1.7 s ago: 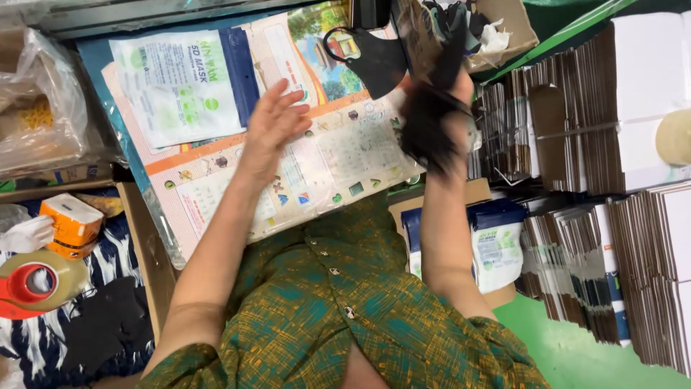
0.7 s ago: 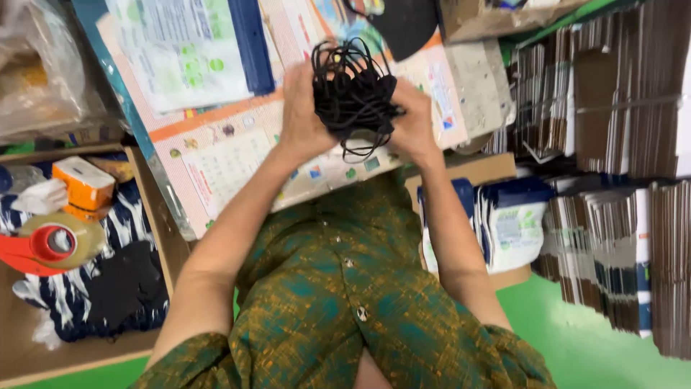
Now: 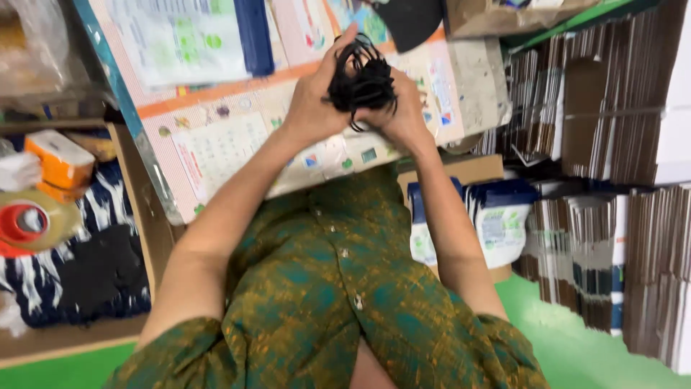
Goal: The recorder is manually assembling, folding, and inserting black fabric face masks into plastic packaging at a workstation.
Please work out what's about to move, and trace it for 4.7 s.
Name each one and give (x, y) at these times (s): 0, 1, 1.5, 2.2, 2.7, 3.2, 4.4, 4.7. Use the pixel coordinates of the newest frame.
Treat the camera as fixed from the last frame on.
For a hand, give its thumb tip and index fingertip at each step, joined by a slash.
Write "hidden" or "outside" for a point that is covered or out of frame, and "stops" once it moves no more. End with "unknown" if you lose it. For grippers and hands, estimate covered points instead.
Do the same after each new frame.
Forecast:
bundle of black face masks: (362, 82) outside (361, 21) (339, 20) hidden hidden hidden hidden
white and blue mask pouch: (192, 35) (192, 35) outside outside (317, 71) (319, 95) hidden hidden
left hand: (364, 106)/(347, 26) outside outside outside (344, 87)/outside (351, 58)/(349, 34) unknown
right hand: (354, 109)/(362, 65) (364, 33)/(377, 1) (340, 50)/outside (322, 20)/outside (363, 66)/(369, 54) (370, 72)/(371, 30) outside outside

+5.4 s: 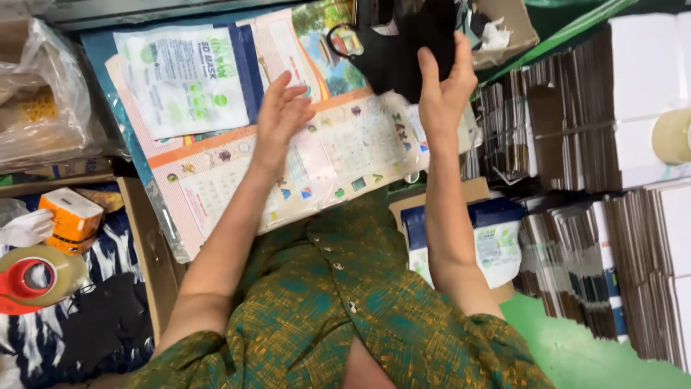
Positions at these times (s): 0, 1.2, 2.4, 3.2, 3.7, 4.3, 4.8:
bundle of black face masks: (419, 49) (348, 130) (332, 81) (361, 92) hidden hidden hidden
white and blue mask pouch: (189, 80) (189, 80) (183, 71) (291, 82) (328, 131) (355, 134) (361, 132)
left hand: (295, 101)/(288, 73) (344, 143)/(342, 94) (242, 50)/(240, 52) (345, 105)/(341, 66) (346, 120)/(348, 85) (362, 117)/(362, 93) (380, 101)/(368, 96)
right hand: (429, 60)/(426, 43) (342, 141)/(354, 82) (328, 111)/(333, 79) (358, 121)/(356, 105) (369, 125)/(364, 110) (388, 120)/(394, 99) (398, 101)/(402, 91)

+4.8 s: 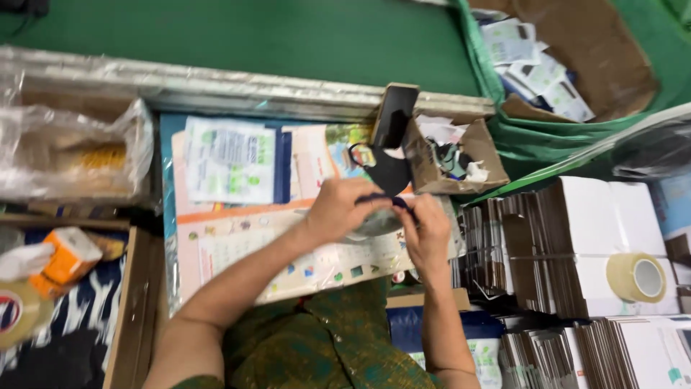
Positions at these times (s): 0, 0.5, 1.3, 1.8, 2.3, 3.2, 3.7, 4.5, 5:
bundle of black face masks: hidden hidden hidden hidden hidden (398, 183) (352, 208) (347, 221) (352, 244)
white and blue mask pouch: (376, 216) (374, 152) hidden hidden hidden hidden hidden hidden hidden
left hand: (387, 202)/(378, 198) (345, 153)/(326, 89) (275, 108)/(271, 83) unknown
right hand: (399, 205)/(403, 198) (437, 161)/(436, 164) (345, 197)/(351, 200) (350, 198)/(349, 198) (348, 185)/(350, 181) (401, 183)/(418, 168) (360, 232)/(398, 185) (343, 246)/(356, 210) (338, 250)/(350, 204)

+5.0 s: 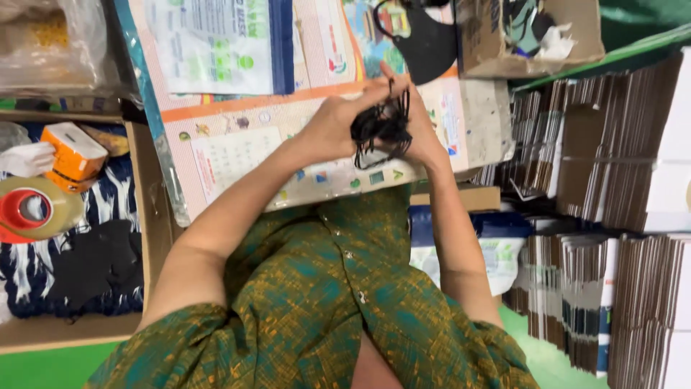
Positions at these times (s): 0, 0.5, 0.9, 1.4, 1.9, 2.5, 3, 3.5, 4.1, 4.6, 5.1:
bundle of black face masks: (381, 126) (415, 54) (406, 52) (377, 28) (406, 42) hidden hidden hidden hidden hidden hidden
white and blue mask pouch: (221, 43) (221, 43) (203, 27) (271, 18) (346, 40) (373, 90) (393, 100) (381, 92) hidden hidden hidden
white and blue mask pouch: hidden hidden hidden hidden (261, 24) (261, 24) (261, 24) (261, 24) (255, 4) (244, 19) (236, 4)
stack of white and blue mask pouches: (220, 45) (220, 45) (220, 45) (231, 23) (260, 27) (260, 27) (260, 27) (260, 27) (255, 7) (245, 21) (236, 8)
left hand: (382, 129)/(393, 71) (285, 7)/outside (271, 9)/outside (308, 19)/(309, 16) (399, 72)/(410, 22) (405, 81)/(404, 47) (419, 75)/(411, 69) (395, 39)/(384, 44) (343, 71)/(333, 5) (324, 69)/(294, 10) (319, 47)/outside
right hand: (363, 132)/(381, 69) (396, 76)/(408, 51) (387, 81)/(407, 49) (348, 50)/(362, 30) (397, 81)/(393, 68) (404, 92)/(403, 81) (430, 88)/(448, 63) (443, 77)/(457, 73) outside (380, 65)/(368, 59) (431, 255)/(427, 227)

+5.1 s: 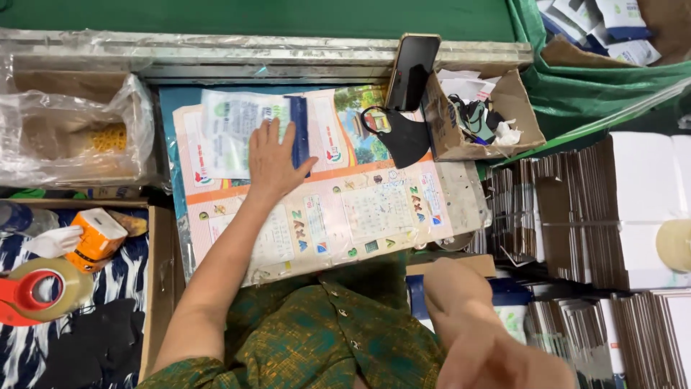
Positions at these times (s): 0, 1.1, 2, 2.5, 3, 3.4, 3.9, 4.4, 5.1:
bundle of black face masks: hidden hidden hidden (344, 88) (438, 149) (362, 164) (359, 185) (352, 192) (342, 194)
white and blue mask pouch: (254, 134) (245, 151) stops
stack of white and blue mask pouches: (254, 136) (244, 150) stops
left hand: (315, 160)/(291, 124) (254, 87)/(228, 48) outside (309, 98)/(321, 74) (335, 177)/(330, 150) (349, 188)/(342, 167) (357, 203)/(344, 166) (348, 197)/(343, 170) (334, 200)/(332, 182)
right hand: (392, 301)/(389, 280) (438, 248)/(451, 232) (412, 166)/(411, 169) (374, 103)/(380, 61) (436, 154)/(446, 140) (379, 179)/(434, 145) (357, 207)/(368, 178) (358, 209)/(372, 167) (382, 189)/(379, 192)

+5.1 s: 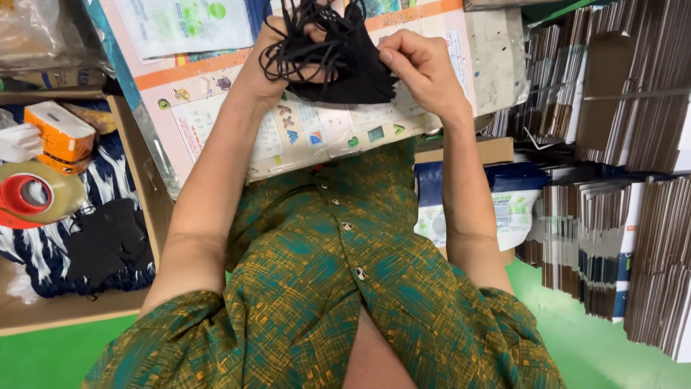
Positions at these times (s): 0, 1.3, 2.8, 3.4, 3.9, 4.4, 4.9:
bundle of black face masks: (335, 59) outside hidden hidden hidden hidden hidden
white and blue mask pouch: (192, 24) outside (320, 64) (387, 77) (363, 73) hidden hidden
left hand: (323, 70)/(319, 42) outside (348, 47)/(348, 6) (415, 60)/(402, 54) outside (337, 34)/(313, 9) (350, 39)/(340, 10)
right hand: (391, 49)/(386, 53) (364, 20)/outside (379, 53)/(373, 31) (425, 75)/(445, 69) (412, 54)/(425, 45) (486, 164)/(476, 165) (415, 196)/(406, 193)

